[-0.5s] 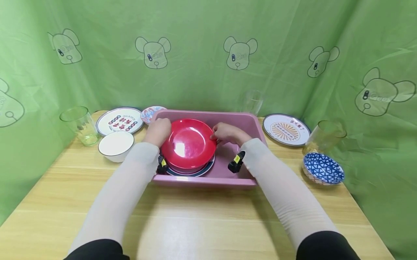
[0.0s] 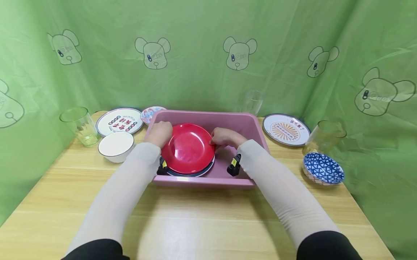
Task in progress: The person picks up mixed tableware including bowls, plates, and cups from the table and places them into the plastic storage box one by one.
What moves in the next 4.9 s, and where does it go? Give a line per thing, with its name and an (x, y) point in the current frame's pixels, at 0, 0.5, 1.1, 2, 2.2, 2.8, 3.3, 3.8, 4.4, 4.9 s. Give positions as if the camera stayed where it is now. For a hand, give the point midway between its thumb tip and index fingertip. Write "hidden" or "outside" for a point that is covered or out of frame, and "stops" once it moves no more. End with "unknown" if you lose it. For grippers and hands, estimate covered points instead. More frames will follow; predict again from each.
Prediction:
left hand: (180, 132) (180, 135) (181, 137) (181, 139) (180, 139) (180, 139) (181, 133) (178, 124) (161, 121) (159, 127)
right hand: (220, 144) (221, 146) (220, 148) (220, 149) (220, 149) (220, 145) (226, 131) (236, 124) (254, 116) (273, 114)

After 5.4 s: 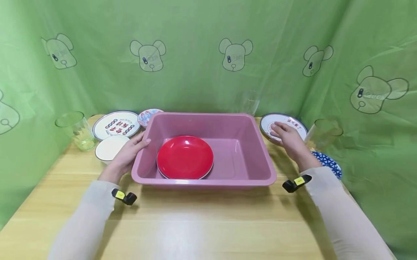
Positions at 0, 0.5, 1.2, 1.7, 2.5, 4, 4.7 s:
white plate with orange sunburst pattern: (284, 128) (284, 128) (281, 130) (281, 130) (278, 131) (275, 130) (283, 122)
right hand: (283, 124) (289, 132) (293, 138) (292, 141) (287, 141) (299, 137) (308, 130)

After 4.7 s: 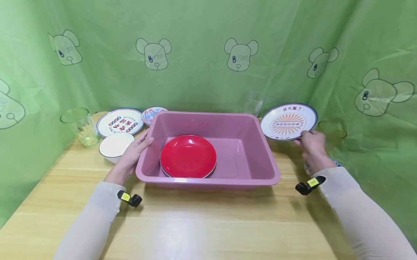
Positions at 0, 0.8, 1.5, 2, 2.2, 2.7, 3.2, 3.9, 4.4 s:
white plate with orange sunburst pattern: (289, 123) (294, 106) (280, 93) (266, 89) (259, 90) (241, 94) (229, 98) (213, 106) (207, 115)
left hand: (163, 132) (165, 132) (164, 126) (169, 115) (171, 114) (174, 105) (183, 98) (192, 97) (192, 102)
right hand: (312, 131) (320, 117) (309, 104) (297, 99) (292, 98) (276, 96) (263, 98) (248, 101) (241, 105)

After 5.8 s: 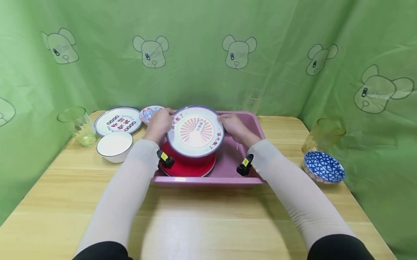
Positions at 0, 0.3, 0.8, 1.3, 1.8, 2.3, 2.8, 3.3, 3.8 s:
white plate with orange sunburst pattern: (195, 131) (194, 135) (191, 142) (190, 146) (190, 149) (189, 150) (189, 154) stops
left hand: (185, 114) (183, 118) (180, 125) (179, 130) (179, 132) (180, 134) (180, 137) (180, 139) (180, 135)
right hand: (227, 118) (224, 124) (222, 133) (221, 138) (221, 141) (220, 142) (220, 144) (221, 148) (221, 147)

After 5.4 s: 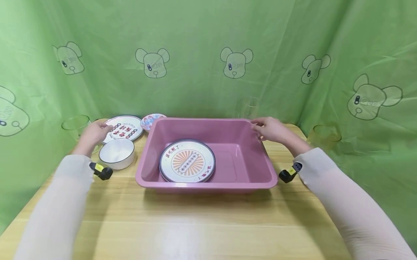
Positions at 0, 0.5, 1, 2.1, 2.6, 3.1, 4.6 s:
white plate with red characters and colored circles: (122, 129) (122, 129) (121, 129) hidden (122, 129) (119, 125) (120, 102)
left hand: (122, 126) (117, 137) (118, 142) unknown
right hand: (260, 125) (269, 132) (262, 136) stops

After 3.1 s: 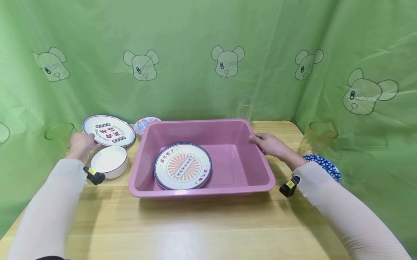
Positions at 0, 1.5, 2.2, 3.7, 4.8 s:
white plate with red characters and colored circles: (109, 131) (108, 108) (131, 107) (178, 117) (189, 125)
left hand: (104, 137) (96, 112) (118, 110) (161, 112) (173, 116)
right hand: (259, 137) (259, 139) (261, 136) (231, 109) (224, 109)

